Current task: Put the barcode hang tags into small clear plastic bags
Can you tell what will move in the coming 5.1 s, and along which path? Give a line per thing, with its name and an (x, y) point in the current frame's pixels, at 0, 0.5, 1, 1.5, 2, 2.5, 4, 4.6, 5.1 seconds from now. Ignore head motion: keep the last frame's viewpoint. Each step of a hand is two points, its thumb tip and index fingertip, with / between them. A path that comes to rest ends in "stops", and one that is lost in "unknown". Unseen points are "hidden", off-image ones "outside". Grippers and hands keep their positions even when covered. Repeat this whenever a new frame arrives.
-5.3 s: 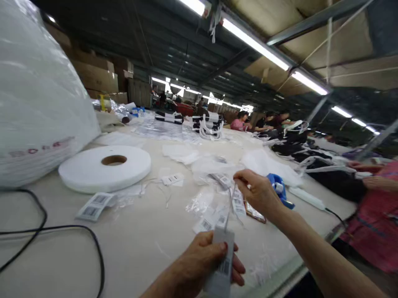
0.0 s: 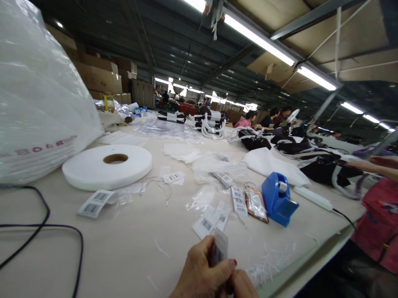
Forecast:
stack of barcode hang tags: (218, 251) (228, 263) (228, 279) (193, 268) (186, 247) (189, 253) (190, 243) (168, 221) (172, 222)
left hand: (234, 260)/(226, 258) (230, 274)/(226, 246) (232, 270)/(233, 273) (184, 263)/(191, 276) (184, 238)/(188, 243) (174, 254)/(183, 265) (191, 235)/(188, 244) (173, 207)/(173, 214) unknown

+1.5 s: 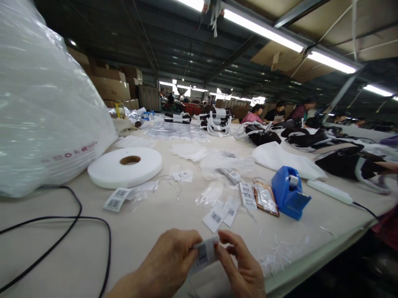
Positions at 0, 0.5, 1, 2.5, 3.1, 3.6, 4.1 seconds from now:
stack of barcode hang tags: (204, 253) (197, 235) (200, 241) (201, 232) (179, 213) (183, 214) (188, 214)
left hand: (196, 249)/(203, 260) (195, 227)/(198, 231) (187, 241)/(195, 251) (202, 225)/(199, 233) (184, 201)/(184, 208) unknown
right hand: (220, 245)/(218, 234) (204, 240)/(200, 245) (201, 247)/(194, 251) (219, 216)/(218, 224) (205, 195)/(208, 201) (209, 187)/(210, 190) (214, 182)/(214, 190)

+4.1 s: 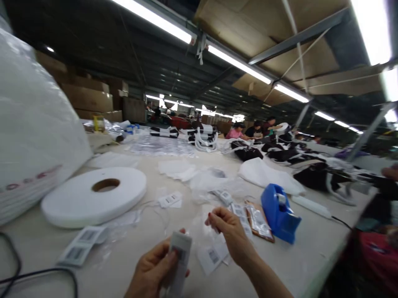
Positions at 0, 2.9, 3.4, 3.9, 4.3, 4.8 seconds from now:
stack of barcode hang tags: (177, 262) hidden hidden outside outside outside
small clear plastic bag: (202, 229) outside outside outside outside outside
right hand: (206, 213)/(207, 222) outside outside outside outside outside

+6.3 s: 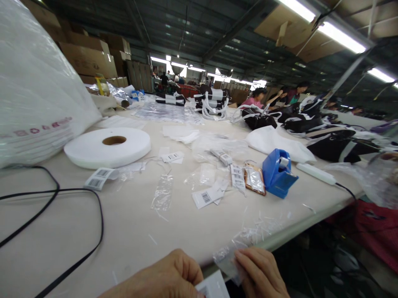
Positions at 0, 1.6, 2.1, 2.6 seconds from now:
stack of barcode hang tags: (213, 289) hidden hidden (207, 283)
small clear plastic bag: (228, 262) hidden (229, 274) (229, 281)

